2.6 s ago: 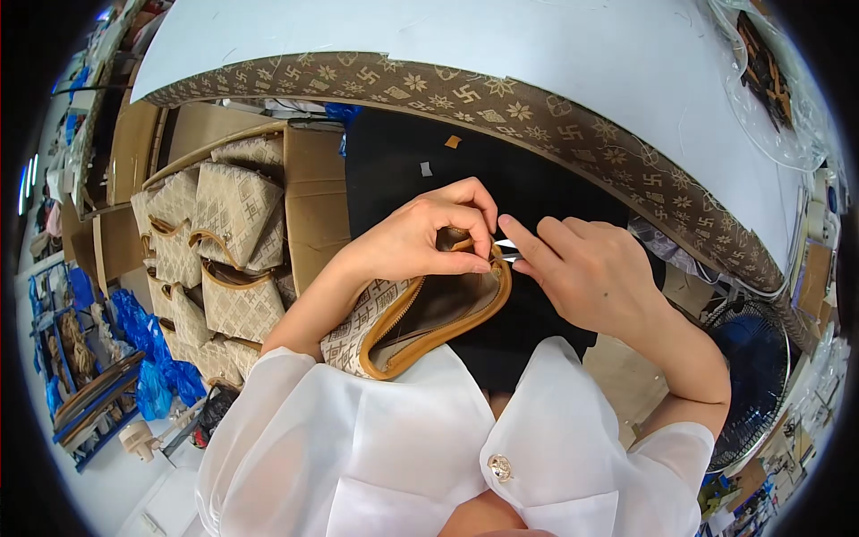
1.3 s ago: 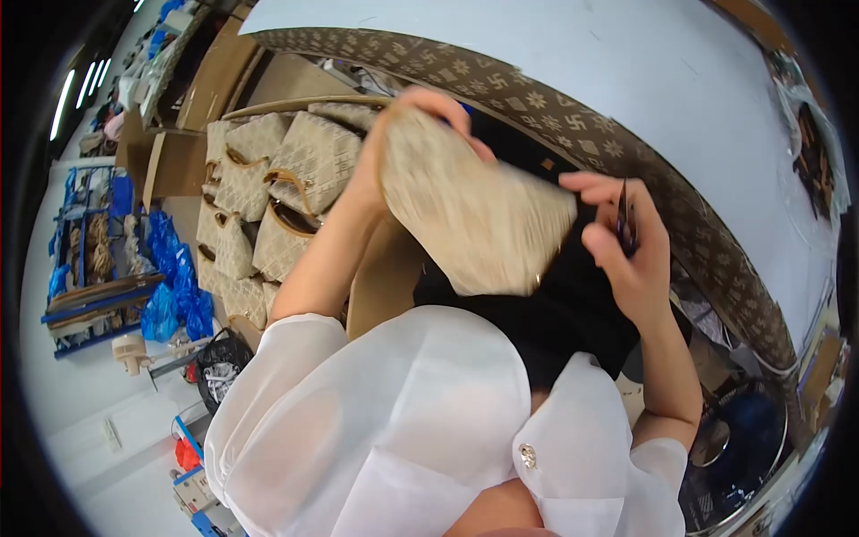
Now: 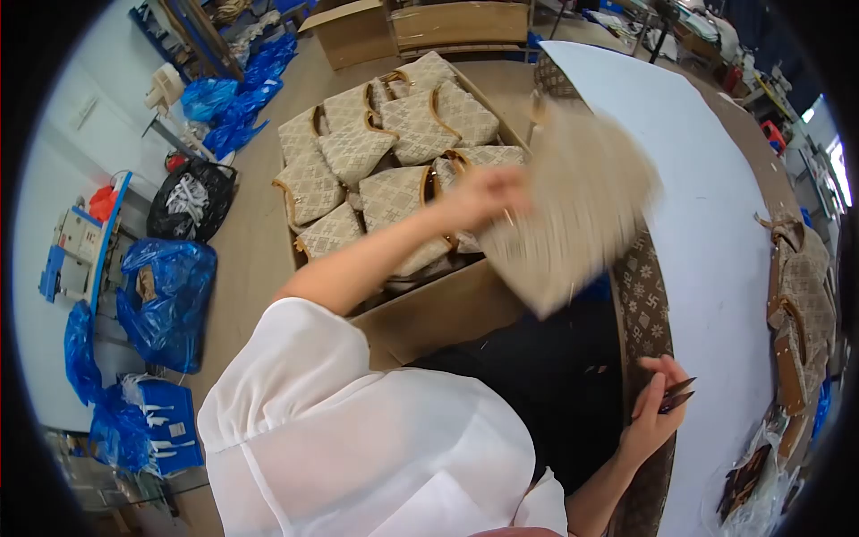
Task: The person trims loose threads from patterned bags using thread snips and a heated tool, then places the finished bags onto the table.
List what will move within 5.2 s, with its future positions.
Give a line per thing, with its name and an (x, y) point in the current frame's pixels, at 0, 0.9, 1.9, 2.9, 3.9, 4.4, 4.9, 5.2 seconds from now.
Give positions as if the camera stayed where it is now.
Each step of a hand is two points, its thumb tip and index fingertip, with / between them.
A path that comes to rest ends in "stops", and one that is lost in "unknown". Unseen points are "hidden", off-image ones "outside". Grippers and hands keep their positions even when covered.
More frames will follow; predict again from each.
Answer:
beige patterned bag with tan trim: (570, 208) (828, 344) hidden hidden hidden hidden hidden hidden
beige patterned bag with tan trim: hidden hidden (651, 402) (650, 388) (654, 389) (616, 409) (573, 405) (570, 412)
blue thread snips: (667, 399) (597, 447) hidden (653, 427) (668, 437) (622, 448) (579, 453) (621, 464)
left hand: (525, 205)/(530, 194) (785, 298)/(792, 311) (620, 421)/(651, 395) (640, 408)/(644, 403) (649, 404)/(656, 397) (670, 384)/(687, 401) (616, 419)/(621, 417) (597, 438)/(612, 424)
right hand: (662, 373)/(663, 357) (595, 449)/(609, 443) (688, 427)/(690, 408) (646, 421)/(664, 421) (650, 422)/(679, 419) (624, 429)/(650, 430) (587, 438)/(596, 424) (611, 461)/(610, 445)

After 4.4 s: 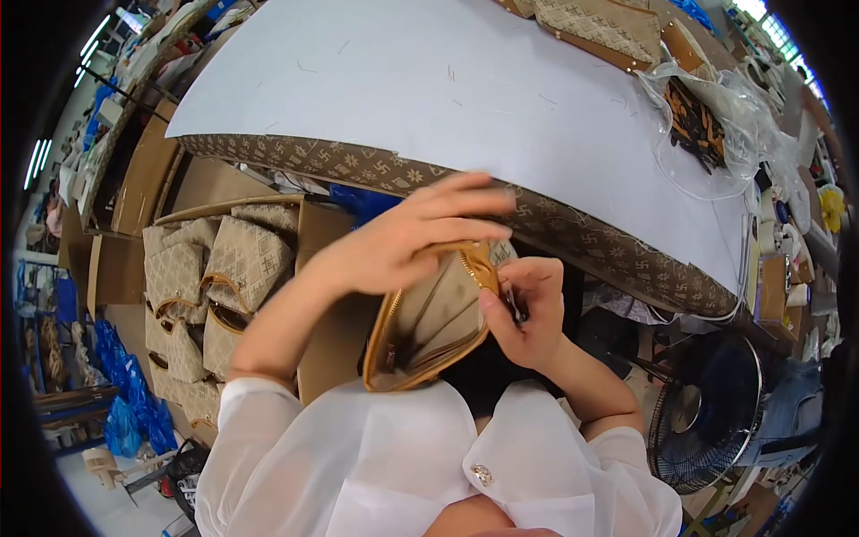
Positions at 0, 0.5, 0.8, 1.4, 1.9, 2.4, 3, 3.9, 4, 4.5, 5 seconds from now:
beige patterned bag with tan trim: (432, 311) (424, 335) (431, 341) (448, 340) (447, 338) (444, 340) (440, 346) (430, 347) (429, 348) (428, 346) (427, 342)
blue thread snips: (508, 307) (496, 344) (542, 305) (507, 298) (505, 298) (522, 296) (508, 297) (522, 305) (523, 306) (506, 296) (501, 296)
left hand: (447, 225)/(485, 209) (475, 291)/(481, 280) (491, 316)/(487, 291) (489, 288)/(485, 284) (493, 288)/(487, 283) (499, 294)/(488, 285) (498, 281)/(492, 274) (477, 293)/(469, 283) (474, 296)/(468, 285) stops
right hand: (484, 295)/(504, 267) (488, 323)/(472, 311) (525, 320)/(508, 306) (510, 300)/(491, 299) (505, 304)/(494, 301) (514, 305)/(510, 299) (513, 312)/(515, 302) (489, 320)/(483, 309) (490, 321)/(483, 309) (527, 308)/(500, 281) (527, 310)/(499, 283)

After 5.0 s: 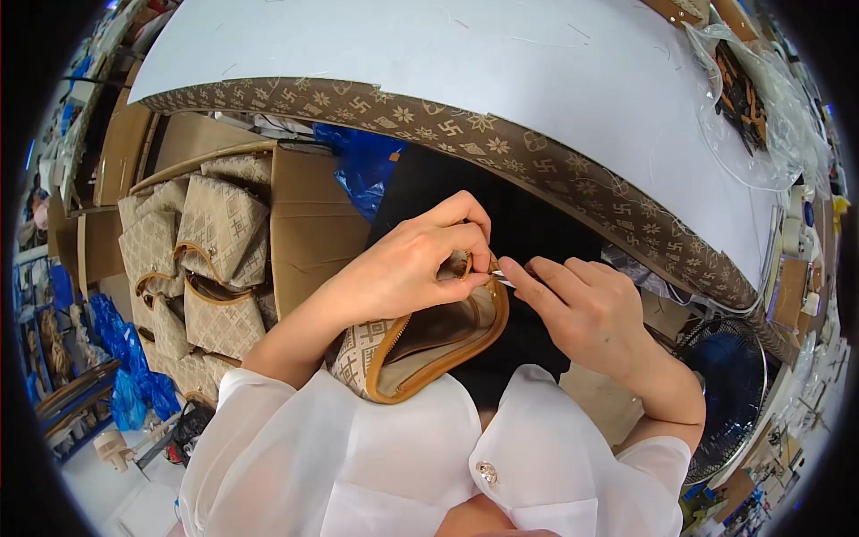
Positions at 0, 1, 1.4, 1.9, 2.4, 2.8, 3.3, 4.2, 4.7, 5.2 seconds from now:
beige patterned bag with tan trim: (416, 336) (410, 325) (408, 321) (384, 279) (438, 240) (486, 266) (385, 294) (384, 329) (366, 341) (366, 339)
blue thread snips: (511, 278) (515, 273) (546, 244) (557, 191) (525, 287) (570, 287) (698, 93) (693, 107) stops
right hand: (542, 296)/(510, 263) (543, 305)/(510, 260) (521, 261)/(515, 232) (510, 186)/(496, 216) (462, 285)/(482, 257) (520, 282)/(542, 255) (677, 80)/(695, 53) (559, 235)/(540, 215) (509, 288)/(512, 279) (488, 276)/(488, 274)

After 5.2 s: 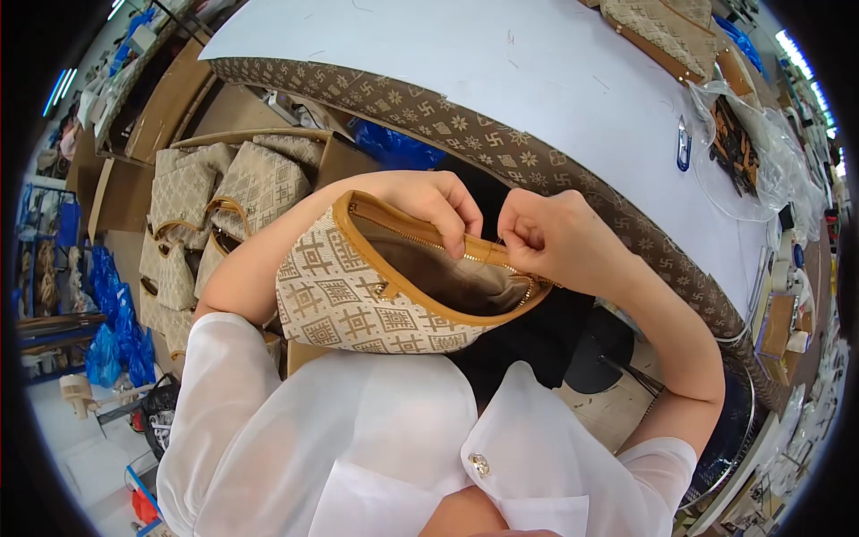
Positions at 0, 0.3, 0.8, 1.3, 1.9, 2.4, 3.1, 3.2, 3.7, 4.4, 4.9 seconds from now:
beige patterned bag with tan trim: (405, 278) (409, 280) (490, 185) (529, 226) (526, 259) (502, 275) (482, 299) (474, 290) (466, 274) (559, 287) (594, 267)
white and silver corded heated pen tool: hidden hidden hidden hidden hidden hidden hidden hidden hidden (778, 302) (771, 234)
left hand: (457, 259)/(461, 258) (463, 265)/(465, 267) (466, 226)/(464, 233) (500, 271)/(520, 251) (526, 261)/(549, 255) (517, 246)/(523, 239) (518, 261)/(534, 226) (513, 255)/(537, 223) (502, 229)/(524, 210) (535, 250)/(566, 245) (555, 247)/(585, 257)
right hand: (515, 240)/(516, 237) (511, 259)/(510, 254) (512, 279)/(523, 267) (544, 285)/(548, 279) (573, 280)/(583, 276) (573, 273)/(583, 265) (548, 263)/(553, 262) (548, 248)/(551, 247) (539, 218)/(544, 217) (756, 230)/(762, 217) (772, 232)/(778, 237)

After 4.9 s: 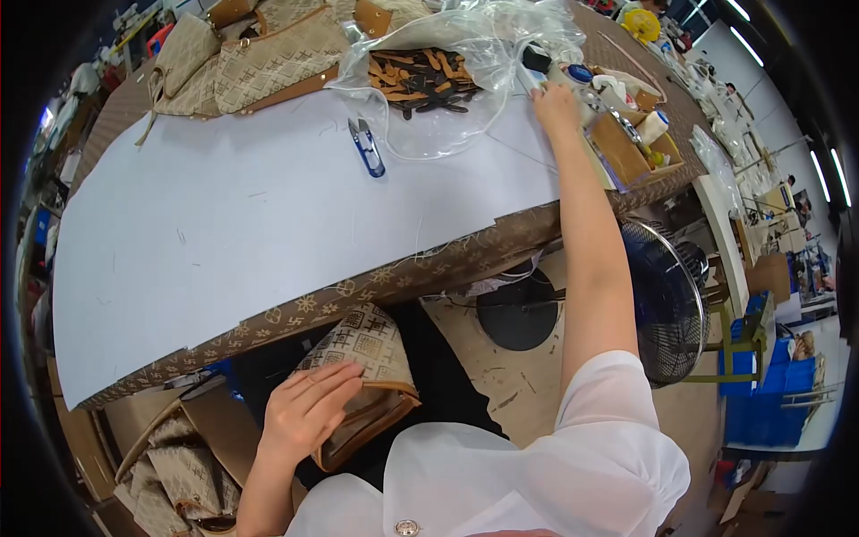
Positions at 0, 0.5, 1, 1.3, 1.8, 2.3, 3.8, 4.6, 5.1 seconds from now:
beige patterned bag with tan trim: (360, 383) (366, 376) (348, 406) (348, 406) (348, 406) (346, 387) (345, 391) stops
white and silver corded heated pen tool: (536, 91) (566, 89) (486, 115) (293, 307) (358, 222) (521, 319) (486, 369) (483, 373) (485, 378)
left hand: (330, 388)/(351, 377) (339, 391)/(344, 374) (285, 344)/(290, 313) (257, 328)/(283, 287) (335, 300)/(356, 278) (394, 406)/(378, 379) (387, 405)/(360, 398) (384, 404)/(355, 396) unknown
right hand: (533, 91)/(544, 86) (557, 95)/(564, 99) (472, 171)/(466, 146) (344, 333)/(352, 321) (384, 413)/(359, 352) (509, 321)/(451, 324) (425, 399)/(430, 390) (423, 402)/(427, 394) (423, 408)/(423, 397)

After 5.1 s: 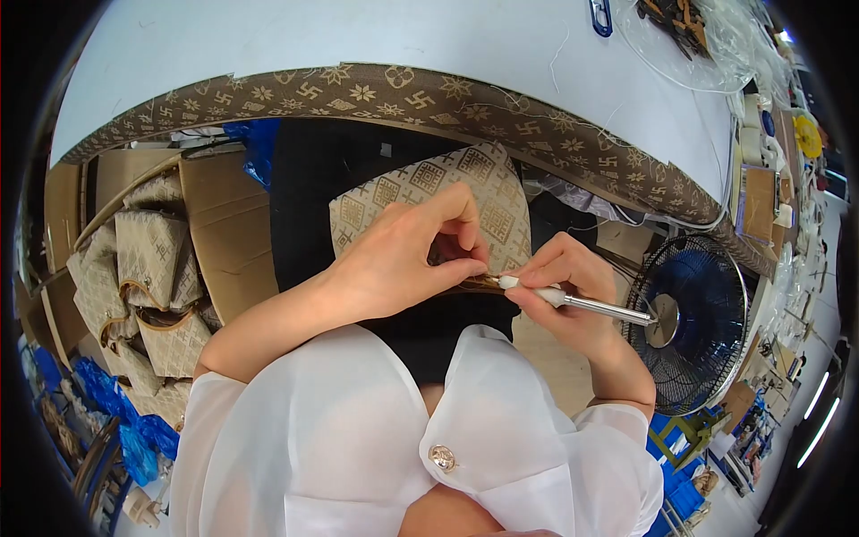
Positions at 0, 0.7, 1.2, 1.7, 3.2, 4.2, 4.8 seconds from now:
beige patterned bag with tan trim: (436, 225) (435, 227) (433, 230) (434, 230) (389, 277) (381, 279) (390, 284)
white and silver corded heated pen tool: (577, 299) (581, 266) (575, 301) (567, 312) (531, 177) (461, 128) (499, 137)
right hand: (511, 294)/(527, 284) (547, 257)/(557, 264) (514, 287)/(528, 286) (503, 290)/(521, 288) (477, 175)/(488, 182) (415, 179)/(443, 176) (441, 179)/(471, 180)

